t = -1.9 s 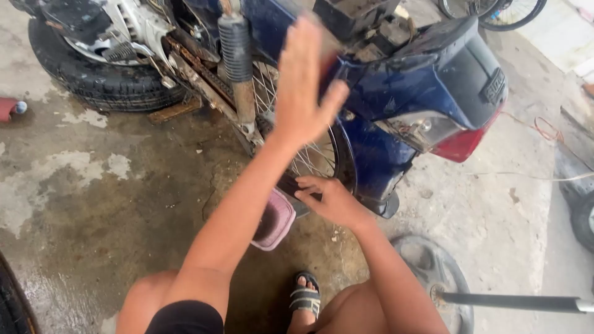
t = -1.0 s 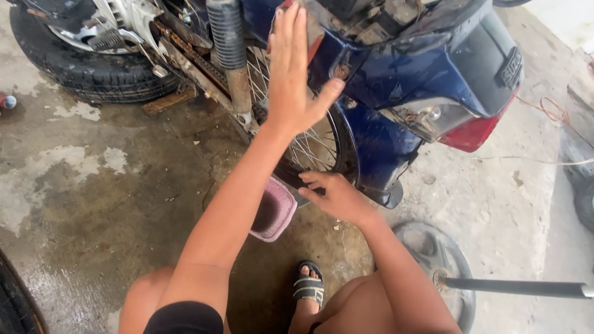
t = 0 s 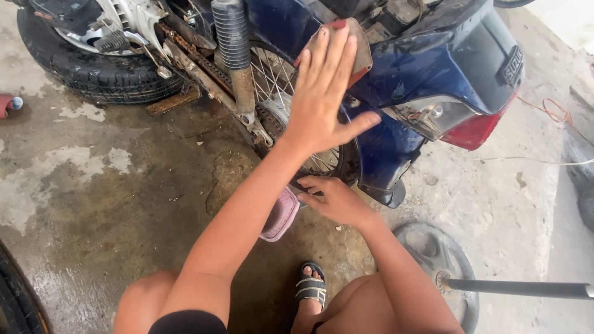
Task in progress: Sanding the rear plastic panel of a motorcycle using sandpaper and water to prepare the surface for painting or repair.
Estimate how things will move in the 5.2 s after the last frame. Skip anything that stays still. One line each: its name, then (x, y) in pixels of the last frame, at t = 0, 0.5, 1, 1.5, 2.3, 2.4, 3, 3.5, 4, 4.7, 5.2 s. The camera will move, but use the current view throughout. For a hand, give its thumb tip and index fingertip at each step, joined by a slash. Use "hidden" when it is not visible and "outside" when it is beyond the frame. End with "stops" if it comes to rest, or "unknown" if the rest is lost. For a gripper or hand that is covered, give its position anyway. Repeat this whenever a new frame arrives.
folded red and grey sandpaper: (338, 52) (332, 51) (256, 37) (352, 135) (341, 117) (346, 118) (335, 110) (344, 120) (337, 115) (343, 122) (338, 115)
left hand: (379, 117)/(351, 42) (357, 90)/(357, 44) (263, 48)/(246, 16) (360, 158)/(359, 129) (367, 142)/(335, 104) (378, 146)/(346, 105) (374, 141)/(343, 98) (383, 156)/(352, 111) (381, 155)/(349, 108) (380, 159)/(352, 115) (378, 154)/(350, 108)
right hand: (299, 198)/(296, 181) (295, 199)/(292, 180) (306, 203)/(303, 186) (316, 224)/(314, 202) (327, 231)/(325, 206) (324, 230)/(324, 207) (320, 229)/(316, 204) (321, 229)/(318, 211) (319, 229)/(315, 213) (319, 231)/(315, 214) (317, 233)/(313, 207)

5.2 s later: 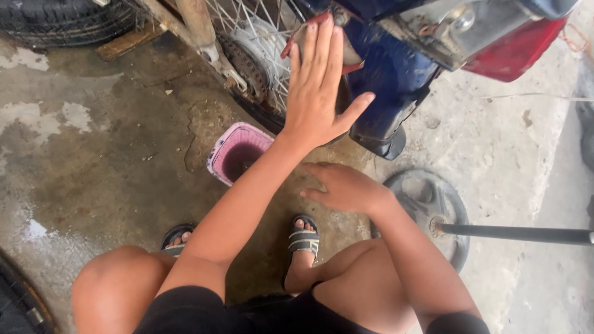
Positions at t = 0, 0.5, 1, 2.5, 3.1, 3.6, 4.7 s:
folded red and grey sandpaper: (324, 44) (331, 50) (326, 44) (356, 86) (364, 82) (350, 54) (354, 84)
left hand: (374, 95)/(338, 33) (380, 98)/(342, 33) (374, 79)/(331, 23) (390, 139)/(377, 80) (403, 144)/(394, 83) (389, 106)/(372, 35) (371, 144)/(386, 90)
right hand: (301, 193)/(297, 163) (301, 194)/(300, 167) (299, 196)/(294, 167) (310, 201)/(309, 184) (304, 201)/(301, 183) (301, 200)/(296, 177) (379, 148)/(370, 155)

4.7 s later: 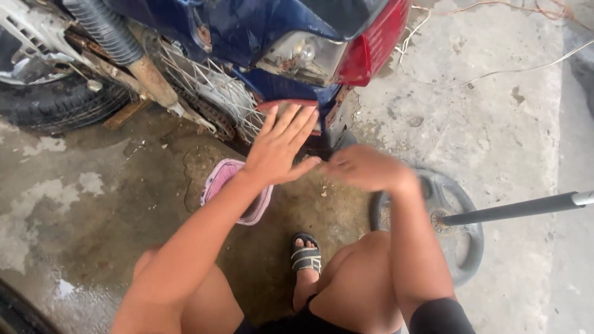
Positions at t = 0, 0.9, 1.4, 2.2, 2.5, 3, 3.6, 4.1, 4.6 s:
folded red and grey sandpaper: (291, 115) (308, 118) (287, 101) (287, 95) (304, 105) (277, 99) (288, 96) (286, 92) (306, 113)
left hand: (321, 161)/(317, 114) (331, 162)/(332, 119) (328, 154)/(318, 99) (333, 144)/(318, 91) (344, 158)/(322, 120) (325, 146)/(299, 88) (336, 149)/(317, 90) (331, 141)/(322, 89) (336, 161)/(324, 120)
right hand: (319, 163)/(321, 170) (356, 76)/(347, 80) (360, 79)/(352, 81) (358, 76)/(351, 83) (358, 80)/(351, 85) (358, 77)/(349, 75) (357, 75)/(348, 75) (360, 78)/(354, 81) (368, 78)/(353, 81)

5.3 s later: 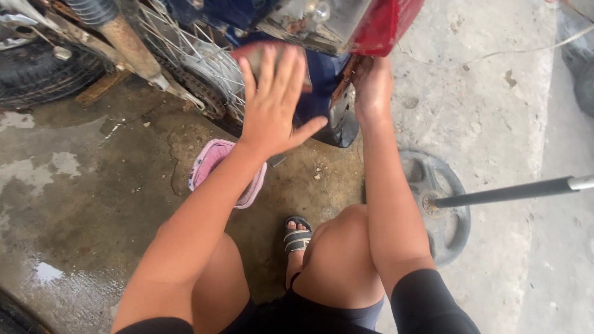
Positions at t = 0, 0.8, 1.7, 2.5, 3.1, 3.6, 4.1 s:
folded red and grey sandpaper: (273, 66) (279, 66) (284, 73) (299, 75) (302, 89) (270, 146) (222, 167)
left hand: (327, 120)/(300, 55) (335, 122)/(310, 60) (333, 126)/(314, 69) (337, 139)/(332, 83) (321, 120)/(330, 92) (256, 153)/(266, 143) (214, 176)/(218, 172)
right hand: (376, 44)/(361, 42) (376, 47)/(363, 50) (372, 54)/(360, 56) (383, 46)/(369, 44) (380, 45)/(363, 52) (375, 44)/(350, 45) (371, 41)/(355, 48)

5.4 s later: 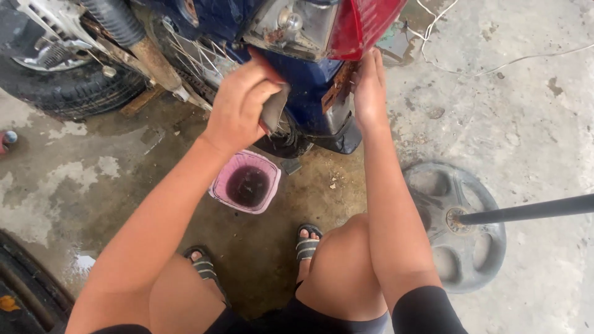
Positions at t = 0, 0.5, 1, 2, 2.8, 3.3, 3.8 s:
folded red and grey sandpaper: (270, 91) (251, 79) (298, 89) (271, 71) (314, 96) (271, 69) (306, 101)
left hand: (284, 91)/(275, 85) (268, 77)/(264, 63) (313, 119)/(323, 89) (302, 93)/(294, 58) (329, 132)/(338, 103) (304, 98)/(297, 61) (326, 138)/(336, 104)
right hand: (370, 51)/(378, 49) (368, 48)/(366, 36) (372, 55)/(362, 58) (371, 56)/(360, 54) (373, 54)/(364, 49) (370, 55)/(359, 61) (370, 58)/(361, 61)

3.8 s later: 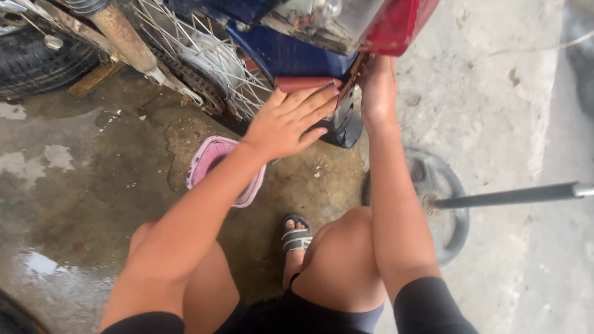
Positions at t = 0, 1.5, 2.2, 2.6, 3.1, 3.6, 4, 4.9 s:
folded red and grey sandpaper: (308, 91) (257, 56) (270, 69) (254, 57) (251, 51) (258, 52) (277, 78) (292, 95)
left hand: (328, 132)/(341, 96) (318, 108)/(286, 52) (320, 125)/(308, 72) (270, 80)/(278, 49) (250, 77)/(246, 39) (293, 83)/(283, 45) (302, 101)/(304, 77) (300, 83)/(247, 66)
right hand: (378, 46)/(368, 49) (397, 43)/(362, 29) (392, 41)/(360, 34) (315, 64)/(395, 19) (293, 64)/(368, 37) (349, 53)/(402, 16) (432, 52)/(404, 27) (423, 42)/(401, 13)

